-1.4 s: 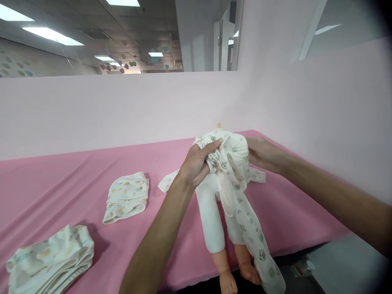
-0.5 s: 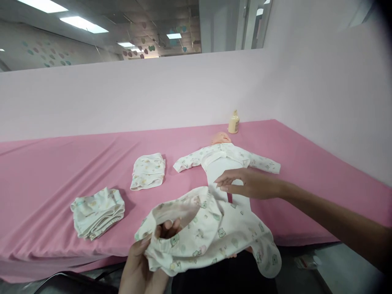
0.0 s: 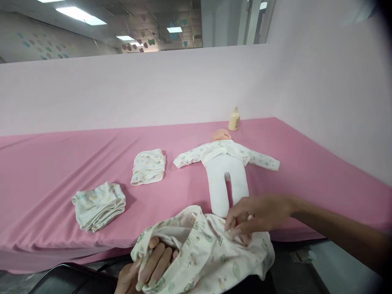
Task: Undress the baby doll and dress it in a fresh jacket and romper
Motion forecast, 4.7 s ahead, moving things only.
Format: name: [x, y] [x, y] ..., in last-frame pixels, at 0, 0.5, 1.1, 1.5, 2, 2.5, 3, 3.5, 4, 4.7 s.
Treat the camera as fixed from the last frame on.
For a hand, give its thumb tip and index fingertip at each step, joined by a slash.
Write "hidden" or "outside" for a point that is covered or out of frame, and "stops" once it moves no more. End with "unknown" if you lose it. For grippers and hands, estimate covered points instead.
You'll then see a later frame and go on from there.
white printed baby pants: [203, 252] [205, 256] [204, 247] [207, 231] [210, 233] [208, 229] [209, 235] [208, 229] [204, 228] [208, 210]
right hand: [238, 235]/[228, 237] [235, 224]/[216, 221] [213, 204]/[203, 196] [214, 198]/[192, 190] [217, 207]/[217, 215] [203, 242]/[214, 230] [215, 254]/[208, 235] [223, 245]/[211, 234] [228, 250]/[222, 236] [224, 209]/[218, 202]

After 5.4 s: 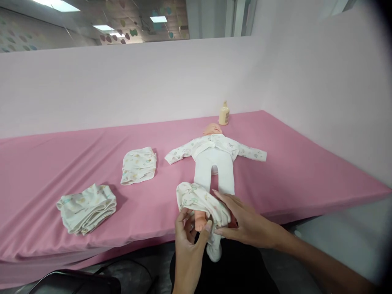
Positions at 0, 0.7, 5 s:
white printed baby pants: [205, 204] [228, 239] [237, 214]
left hand: [206, 222]/[190, 210] [202, 215]/[197, 198] unknown
right hand: [220, 233]/[213, 193] [219, 228]/[199, 207] [254, 208]/[243, 193]

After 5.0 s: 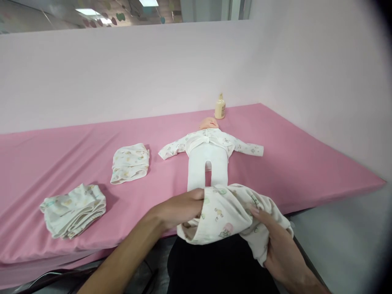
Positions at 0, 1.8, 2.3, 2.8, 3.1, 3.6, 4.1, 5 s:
white printed baby pants: [232, 214] [225, 253] [231, 250] [236, 248] [238, 247] [232, 226] [239, 220] [237, 213]
right hand: [249, 207]/[238, 191] [214, 260]/[205, 273] unknown

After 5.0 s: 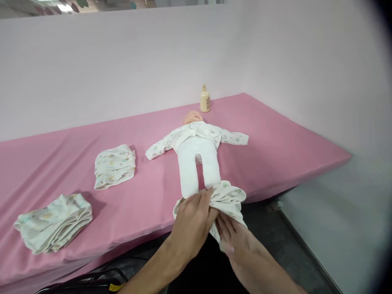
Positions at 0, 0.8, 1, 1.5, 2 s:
white printed baby pants: [222, 201] [220, 200] [219, 200] [208, 204] [207, 192]
left hand: [215, 208]/[218, 193] [211, 208]/[217, 194] [208, 207]/[217, 194] [188, 227]/[192, 204] [186, 188]/[187, 180]
right hand: [223, 237]/[215, 201] [228, 212]/[233, 205] [225, 205]/[238, 185] [224, 192]/[220, 179] [226, 183]/[221, 173]

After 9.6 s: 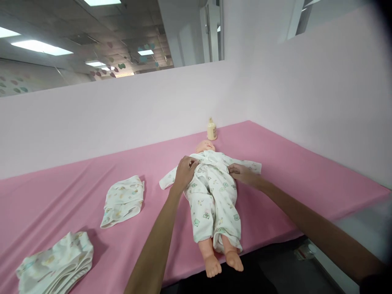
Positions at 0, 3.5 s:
left hand: [197, 160]/[197, 164] [216, 155]/[217, 156]
right hand: [230, 176]/[226, 172] [222, 154]/[221, 157]

